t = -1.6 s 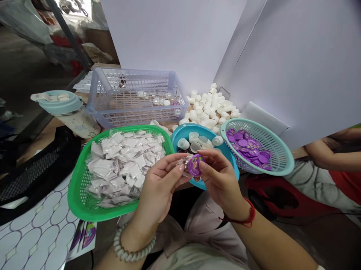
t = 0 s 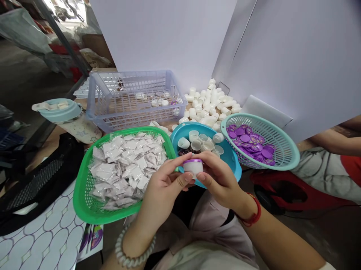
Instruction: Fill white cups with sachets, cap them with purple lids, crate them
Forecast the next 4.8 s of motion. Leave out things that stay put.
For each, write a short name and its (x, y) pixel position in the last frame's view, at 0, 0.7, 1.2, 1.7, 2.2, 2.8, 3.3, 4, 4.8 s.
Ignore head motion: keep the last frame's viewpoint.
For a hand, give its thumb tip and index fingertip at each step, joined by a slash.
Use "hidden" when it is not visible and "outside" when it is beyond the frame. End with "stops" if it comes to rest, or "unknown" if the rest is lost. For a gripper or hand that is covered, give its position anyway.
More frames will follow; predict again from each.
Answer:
white plastic cup: (193, 169) (179, 113) hidden hidden hidden hidden hidden hidden hidden
purple lid: (193, 160) (180, 106) (173, 100) hidden hidden hidden hidden hidden hidden
white sachet: hidden hidden hidden (125, 166) (126, 165) (139, 166) (132, 181) (125, 185) (188, 192)
white plastic cup: hidden hidden hidden hidden (188, 146) (199, 151) (217, 246) (205, 223) (190, 194)
white plastic cup: hidden hidden hidden hidden hidden (196, 183) (180, 209) (180, 209) hidden
left hand: (194, 170)/(192, 154) (148, 175)/(149, 154) (121, 184)/(130, 178) (132, 168)/(131, 164) (141, 163)/(129, 159) (148, 159)/(140, 156) (143, 174)/(133, 173) (140, 179)/(128, 173) (191, 190)/(176, 193)
right hand: (197, 175)/(188, 162) (177, 113)/(176, 106) (186, 132)/(181, 126) (186, 147)/(187, 147) (192, 138)/(188, 133) (198, 161)/(195, 142) (210, 258)/(202, 235) unknown

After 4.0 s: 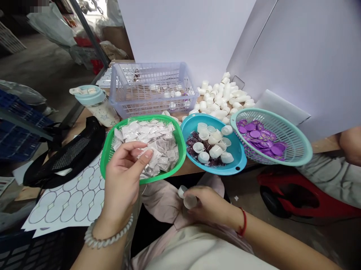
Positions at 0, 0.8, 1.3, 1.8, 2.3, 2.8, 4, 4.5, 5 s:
white sachet: (143, 154) (194, 166) (177, 163) (189, 162) (206, 154) hidden hidden hidden hidden
white plastic cup: (207, 194) (196, 168) (177, 165) (188, 164) (206, 156) (213, 151) (212, 154) (201, 158) (192, 159)
small dark sachet: hidden hidden hidden (205, 151) (208, 155) (212, 150) hidden hidden hidden
purple lid: hidden hidden hidden hidden hidden hidden (214, 145) (199, 149) (190, 151)
left hand: (155, 151)/(146, 146) (197, 164)/(184, 166) (184, 158)/(173, 151) (195, 159)/(187, 150) (215, 155)/(211, 145) (222, 150)/(212, 141) (216, 157)/(210, 143) (201, 155)/(193, 150) (195, 151)/(187, 150)

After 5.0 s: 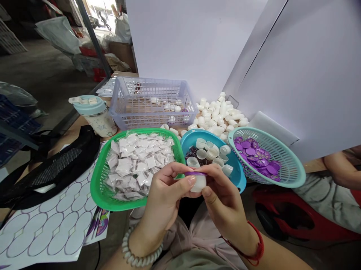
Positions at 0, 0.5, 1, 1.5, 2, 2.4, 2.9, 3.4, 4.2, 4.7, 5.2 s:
white plastic cup: (197, 184) (185, 162) (197, 102) hidden hidden hidden hidden hidden hidden hidden hidden
purple lid: (195, 174) (183, 154) hidden hidden hidden hidden hidden hidden hidden hidden hidden
white sachet: hidden hidden hidden (129, 157) (126, 143) (161, 152) (188, 167) (173, 167) (200, 174) (219, 193) (212, 182)
white plastic cup: hidden hidden hidden hidden (201, 156) (187, 163) (189, 168) (173, 169) (199, 176) (219, 194) (212, 183)
left hand: (201, 176)/(191, 173) (189, 164)/(183, 157) (128, 175)/(142, 163) (128, 158)/(128, 157) (126, 145)/(125, 140) (164, 149)/(160, 147) (194, 164)/(187, 155) (181, 164)/(183, 157) (200, 172)/(202, 163) (225, 193)/(224, 188) (216, 183)/(205, 170)
right hand: (204, 188)/(197, 172) (194, 164)/(187, 153) (191, 103)/(194, 92) (196, 168)/(195, 164) (199, 165)/(197, 157) (186, 172)/(179, 148) (199, 169)/(194, 151) (197, 159)/(197, 161) (211, 192)/(204, 177) unknown

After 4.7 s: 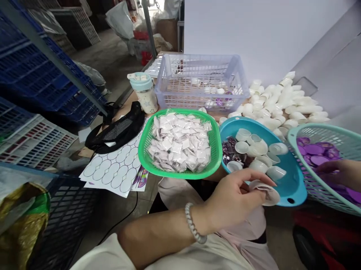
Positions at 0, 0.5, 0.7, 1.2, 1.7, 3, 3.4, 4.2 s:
white sachet: (265, 193) (258, 178) hidden hidden hidden hidden hidden hidden
white plastic cup: (265, 194) (257, 180) (248, 170) (274, 182) (253, 169) (231, 149) (225, 145) hidden
purple lid: hidden (321, 148) (255, 171) (279, 172) (253, 159) (231, 140) (215, 149) hidden
left hand: (275, 196)/(276, 190) (265, 182)/(250, 164) (264, 175)/(250, 161) (270, 186)/(263, 164) (247, 181)/(248, 157) (234, 155)/(222, 141) (235, 144)/(220, 155) (237, 135)/(245, 122)

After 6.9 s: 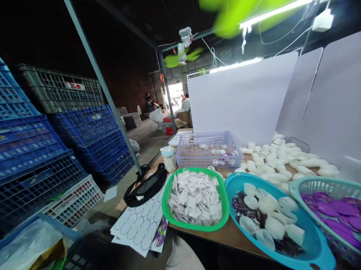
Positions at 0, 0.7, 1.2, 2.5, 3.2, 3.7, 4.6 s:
white plastic cup: hidden (248, 226) (250, 220) outside (198, 204) (186, 203) (198, 197)
white sachet: hidden hidden hidden hidden hidden (211, 199) (197, 191)

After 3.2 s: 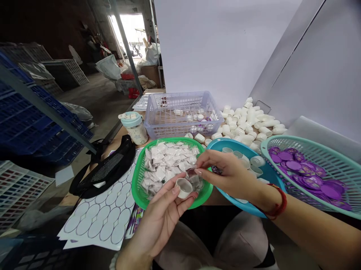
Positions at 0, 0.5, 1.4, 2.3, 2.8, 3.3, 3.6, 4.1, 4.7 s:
white plastic cup: (184, 188) (167, 188) (183, 180) (219, 187) (229, 183) (230, 188) (229, 194) (231, 188) (227, 195)
white sachet: hidden (193, 170) (183, 174) (223, 184) (233, 181) hidden hidden hidden hidden
purple lid: hidden hidden hidden hidden (285, 166) (240, 189) (240, 194) (234, 195) (232, 194)
left hand: (182, 184)/(186, 175) (173, 177)/(170, 174) (178, 166)/(186, 162) (235, 185)/(221, 175) (238, 180)/(230, 173) (240, 195)/(231, 169) (234, 201)/(242, 184) (228, 191)/(231, 177) (228, 184)/(226, 179)
right hand: (197, 172)/(195, 174) (194, 175)/(190, 170) (187, 172)/(187, 174) unknown

